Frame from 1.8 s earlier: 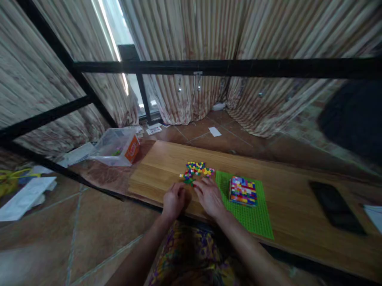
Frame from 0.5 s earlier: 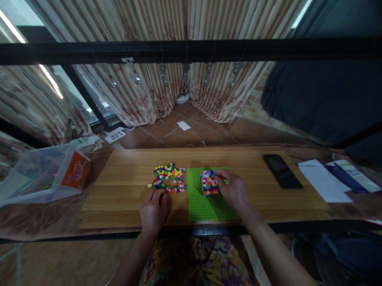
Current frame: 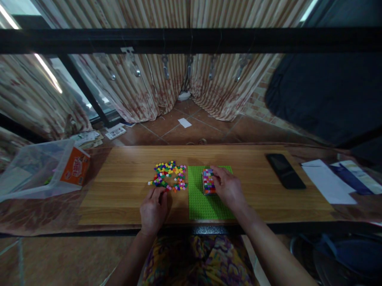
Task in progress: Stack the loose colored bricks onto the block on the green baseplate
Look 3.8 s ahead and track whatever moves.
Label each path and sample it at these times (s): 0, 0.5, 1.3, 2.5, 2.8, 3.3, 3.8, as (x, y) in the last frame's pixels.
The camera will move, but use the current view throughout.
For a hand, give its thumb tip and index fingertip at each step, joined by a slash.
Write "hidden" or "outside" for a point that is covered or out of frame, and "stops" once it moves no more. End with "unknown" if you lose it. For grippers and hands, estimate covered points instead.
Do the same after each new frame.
small orange brick: hidden hidden hidden (196, 200) (197, 200) (201, 201) (216, 174)
left hand: (166, 193)/(166, 191) (166, 194)/(166, 191) (166, 194)/(166, 192) (195, 202)/(194, 192) (195, 198)/(195, 192) (201, 200)/(199, 195) (188, 194)/(187, 191)
right hand: (214, 176)/(208, 168) (215, 175)/(211, 168) (215, 178)/(209, 171) (199, 203)/(191, 199) (200, 205)/(196, 204) (203, 205)/(198, 202) (218, 175)/(215, 175)

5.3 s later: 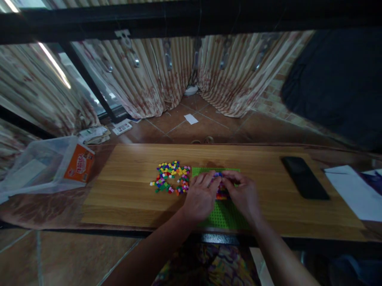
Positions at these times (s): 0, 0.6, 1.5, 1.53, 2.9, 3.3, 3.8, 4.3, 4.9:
small green brick: hidden hidden (167, 189) (167, 189) (223, 173) (223, 173) (221, 175) (220, 173) hidden
small green brick: hidden hidden hidden hidden (165, 187) (166, 187) (165, 188) (166, 187) (184, 195)
left hand: (217, 190)/(222, 179) (189, 203)/(191, 186) (161, 199)/(162, 190) (161, 199)/(163, 189) (167, 191)/(164, 188) (167, 191)/(165, 188) (167, 191)/(165, 188) (167, 191)/(165, 188) (184, 202)/(182, 195)
right hand: (223, 177)/(221, 174) (210, 189)/(208, 183) (168, 190)/(169, 188) (168, 190)/(169, 188) (223, 177)/(222, 174) (225, 177)/(220, 175) (223, 177)/(220, 175) (222, 177)/(218, 177) (221, 190)/(215, 186)

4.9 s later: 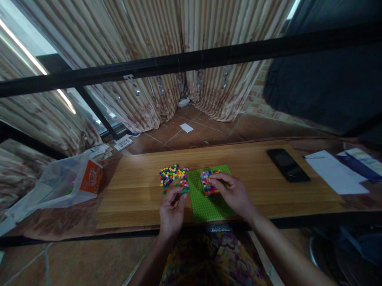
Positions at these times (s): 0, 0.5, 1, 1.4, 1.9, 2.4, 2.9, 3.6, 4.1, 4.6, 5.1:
pile of loose colored bricks: (174, 176) (174, 176) (174, 176) (174, 176) (174, 176) (174, 176) (174, 176) (174, 176) (174, 176) (167, 181) (173, 181)
small green brick: (184, 191) (198, 195) (219, 185) (218, 170) (214, 169) (214, 170) (213, 170) hidden hidden hidden hidden
left hand: (185, 196)/(183, 191) (200, 199)/(198, 196) (189, 198)/(188, 195) (175, 196)/(176, 193) (176, 194)/(178, 191) (184, 183)/(185, 177) (210, 170)/(214, 173) (206, 171)/(208, 167) (156, 189)/(157, 179) (161, 191)/(161, 177) (160, 180)/(159, 170)
right hand: (213, 181)/(209, 179) (200, 197)/(199, 195) (220, 188)/(215, 183) (220, 171)/(217, 169) (215, 172)/(214, 169) (214, 172)/(213, 171) (213, 172)/(212, 171) (224, 172)/(227, 168) (167, 180)/(164, 178) (167, 182)/(165, 181) (177, 174)/(175, 169)

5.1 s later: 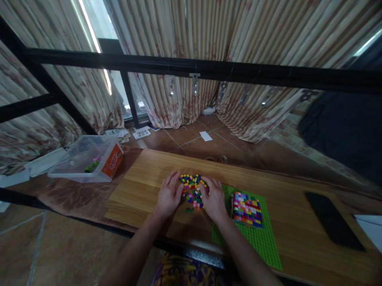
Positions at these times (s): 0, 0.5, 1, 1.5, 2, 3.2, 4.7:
pile of loose colored bricks: (192, 191) (191, 199) stops
small dark brick: hidden hidden hidden hidden (189, 206) (257, 201) (249, 195)
left hand: (182, 186)/(182, 174) (192, 184)/(197, 178) (183, 190)/(189, 183) (167, 193)/(171, 186) (168, 192)/(171, 187) (170, 191)/(171, 186) (172, 192)/(172, 187)
right hand: (200, 185)/(199, 179) (195, 183)/(192, 175) (199, 186)/(194, 180) (196, 209)/(193, 202) (191, 207)/(189, 206) (260, 202)/(255, 200) (252, 194)/(244, 196)

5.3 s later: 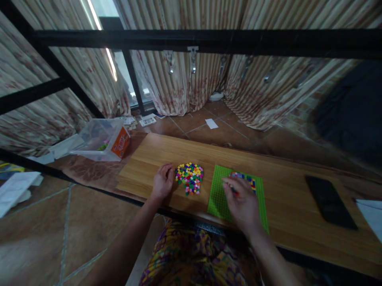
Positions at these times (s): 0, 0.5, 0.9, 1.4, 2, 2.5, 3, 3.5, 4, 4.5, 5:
small pink brick: (198, 191) (197, 192) (208, 190) (226, 188) (271, 186) (263, 183) (254, 175) (254, 175) (253, 175) hidden hidden
right hand: (225, 186)/(220, 182) (198, 193)/(197, 191) (203, 191)/(200, 193) (226, 191)/(227, 188) (271, 188)/(269, 186) (263, 183)/(262, 181) (253, 177)/(251, 175) (253, 177)/(250, 175) (253, 177)/(251, 175) (259, 178)/(256, 174) (210, 191)/(205, 190)

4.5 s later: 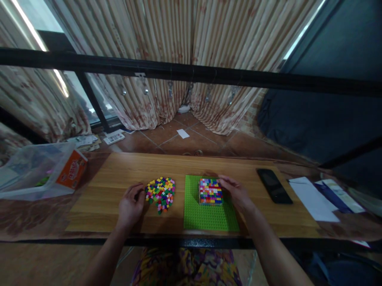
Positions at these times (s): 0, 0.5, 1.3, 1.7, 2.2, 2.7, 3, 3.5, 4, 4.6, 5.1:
small reddish brick: hidden hidden (170, 206) (171, 206) (205, 193) (220, 184) (218, 182) stops
right hand: (221, 181)/(220, 178) (181, 205)/(177, 206) (173, 209)/(170, 211) (172, 208)/(170, 207) (209, 199)/(206, 194) (222, 186)/(219, 184) (220, 183)/(216, 182) (220, 185)/(217, 182) stops

